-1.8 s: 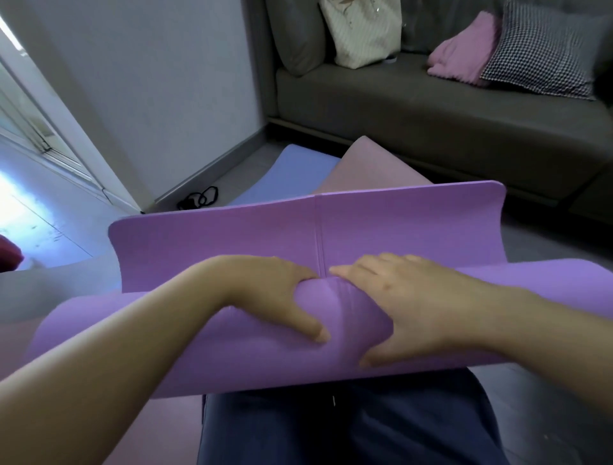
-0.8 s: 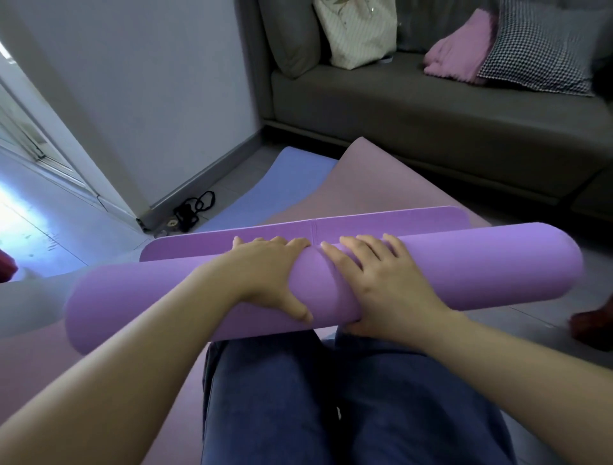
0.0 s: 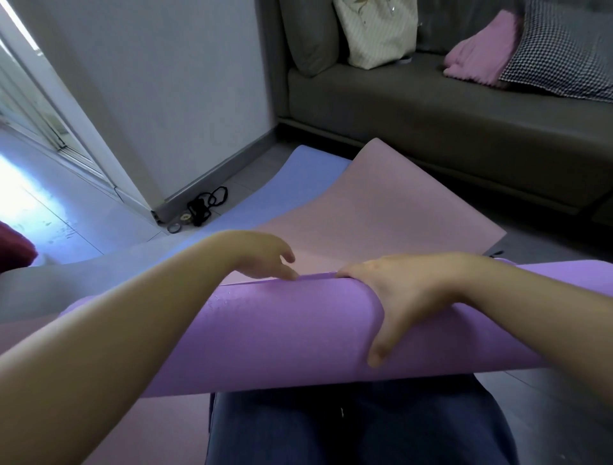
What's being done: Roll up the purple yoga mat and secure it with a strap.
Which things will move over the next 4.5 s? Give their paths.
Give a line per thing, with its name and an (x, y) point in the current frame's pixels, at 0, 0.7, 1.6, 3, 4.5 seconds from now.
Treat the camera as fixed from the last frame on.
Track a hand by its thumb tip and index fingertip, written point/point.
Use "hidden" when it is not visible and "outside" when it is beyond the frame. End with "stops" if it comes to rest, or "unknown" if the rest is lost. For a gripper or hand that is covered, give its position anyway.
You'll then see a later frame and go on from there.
purple yoga mat: (330, 331) (329, 342) (322, 39) (372, 179) (378, 191)
left hand: (301, 276)/(296, 263) (304, 279)/(295, 293) outside/(300, 30) (339, 167)/(357, 144) (389, 149)/(385, 160)
right hand: (370, 361)/(328, 290) (364, 391)/(333, 295) (332, 119)/(380, 29) (400, 178)/(390, 159) (392, 148)/(387, 167)

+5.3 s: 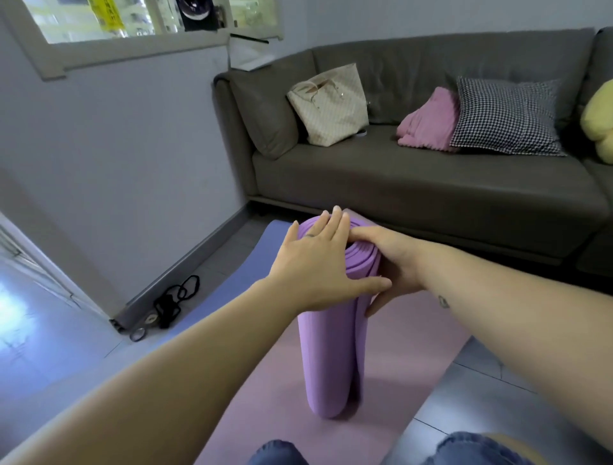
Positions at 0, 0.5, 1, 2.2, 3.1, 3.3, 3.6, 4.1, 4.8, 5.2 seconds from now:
purple yoga mat: (333, 331) (326, 319) (326, 316) (325, 324) (328, 340) (329, 332) (330, 325) (326, 321) (329, 319) (325, 313)
left hand: (386, 278)/(346, 207) (361, 270)/(325, 200) (358, 261)/(325, 197) (367, 271)/(319, 239) (347, 281)/(325, 219) (348, 271)/(335, 210) (344, 272)/(333, 210) (340, 260)/(324, 228) (348, 258)/(337, 223) (342, 267)/(327, 227)
right hand: (334, 236)/(328, 253) (337, 333)/(345, 264) (364, 337)/(357, 338) (345, 344)/(345, 339) (335, 268)/(324, 231) (335, 263)/(333, 231) (347, 267)/(325, 228) (361, 254)/(334, 250) (336, 253)/(346, 245) (340, 251)/(343, 244)

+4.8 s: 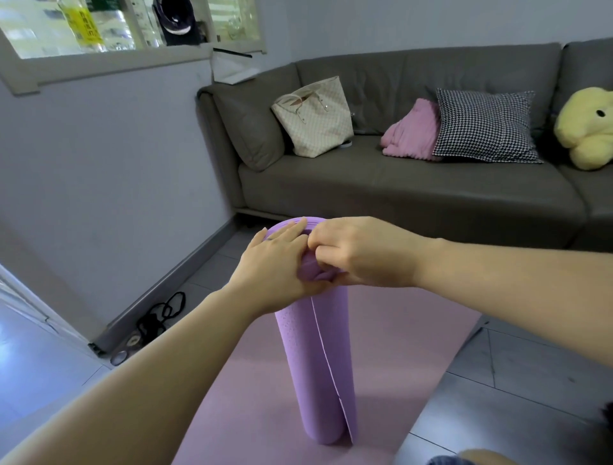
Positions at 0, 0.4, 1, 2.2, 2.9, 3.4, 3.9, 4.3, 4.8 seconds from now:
purple yoga mat: (316, 340) (312, 334) (328, 360) (263, 213) (245, 214) (230, 270) (221, 284) (222, 282) (224, 270)
black elastic strap: (149, 328) (149, 328) (149, 328) (149, 328) (149, 328) (149, 328) (153, 324) (151, 324) (162, 272)
left hand: (335, 275)/(322, 238) (329, 285)/(313, 243) (308, 328)/(299, 278) (249, 194)/(251, 181) (213, 209)/(214, 208) (185, 292)/(180, 287) (171, 331)/(162, 330) (165, 329)/(162, 338) (164, 277)/(169, 274)
right hand: (322, 271)/(331, 262) (326, 268)/(329, 261) (316, 333)/(305, 284) (240, 192)/(254, 180) (206, 208)/(216, 199) (188, 275)/(200, 264) (185, 290)/(193, 275) (186, 290)/(194, 273) (183, 278)/(192, 270)

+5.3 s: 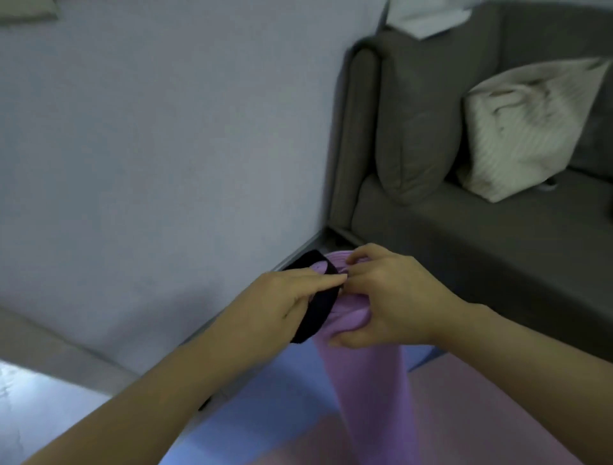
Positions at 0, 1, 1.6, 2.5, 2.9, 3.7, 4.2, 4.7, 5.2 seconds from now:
purple yoga mat: (366, 374) outside outside outside outside outside outside outside outside
black elastic strap: (321, 297) outside hidden hidden hidden outside outside outside outside
left hand: (307, 290)/(346, 269) outside outside outside outside outside outside outside outside
right hand: (336, 342)/(349, 310) outside outside outside outside (494, 442)/outside outside outside outside

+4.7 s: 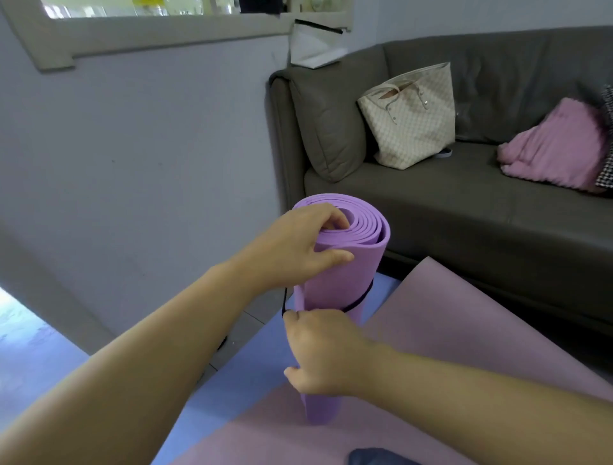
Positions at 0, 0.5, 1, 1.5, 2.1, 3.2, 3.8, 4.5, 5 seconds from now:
purple yoga mat: (337, 292) (316, 311) (305, 303) (328, 296) (318, 304) (336, 302) (324, 303) (322, 308) (326, 311)
black elastic strap: (356, 302) (314, 328) (314, 328) (329, 346) (326, 357) (343, 350) (331, 354) (321, 349) (322, 354)
left hand: (349, 254)/(346, 228) (309, 268)/(316, 236) (292, 268)/(303, 235) (338, 251)/(340, 222) (315, 246)/(321, 219) (348, 251)/(348, 225) (337, 253)/(337, 227) (329, 253)/(326, 211) (326, 281)/(306, 266)
right hand: (291, 353)/(307, 341) (363, 338)/(346, 332) (375, 323)/(337, 313) (274, 387)/(283, 335) (381, 345)/(350, 329) (303, 370)/(295, 355) (285, 375)/(278, 348) (351, 259)/(348, 222) (325, 276)/(319, 230)

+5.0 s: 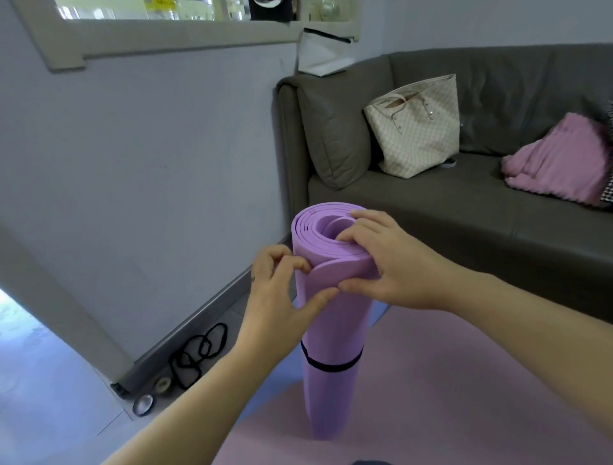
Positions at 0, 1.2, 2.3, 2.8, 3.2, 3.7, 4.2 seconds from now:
purple yoga mat: (335, 321) (297, 205) (285, 176) (284, 172) (292, 171) (299, 175) (296, 174)
black elastic strap: (332, 367) (291, 224) (281, 184) (281, 184) (292, 187) (297, 191) (296, 191)
left hand: (336, 291)/(316, 274) (286, 198)/(282, 170) (273, 153)/(275, 130) (269, 157)/(266, 126) (279, 152)/(271, 120) (293, 148)/(294, 130) (281, 144)/(285, 123)
right hand: (335, 285)/(330, 238) (294, 181)/(299, 147) (280, 152)/(285, 134) (292, 193)/(289, 173) (311, 171)/(309, 167) (320, 168)/(316, 166) (316, 167)/(312, 165)

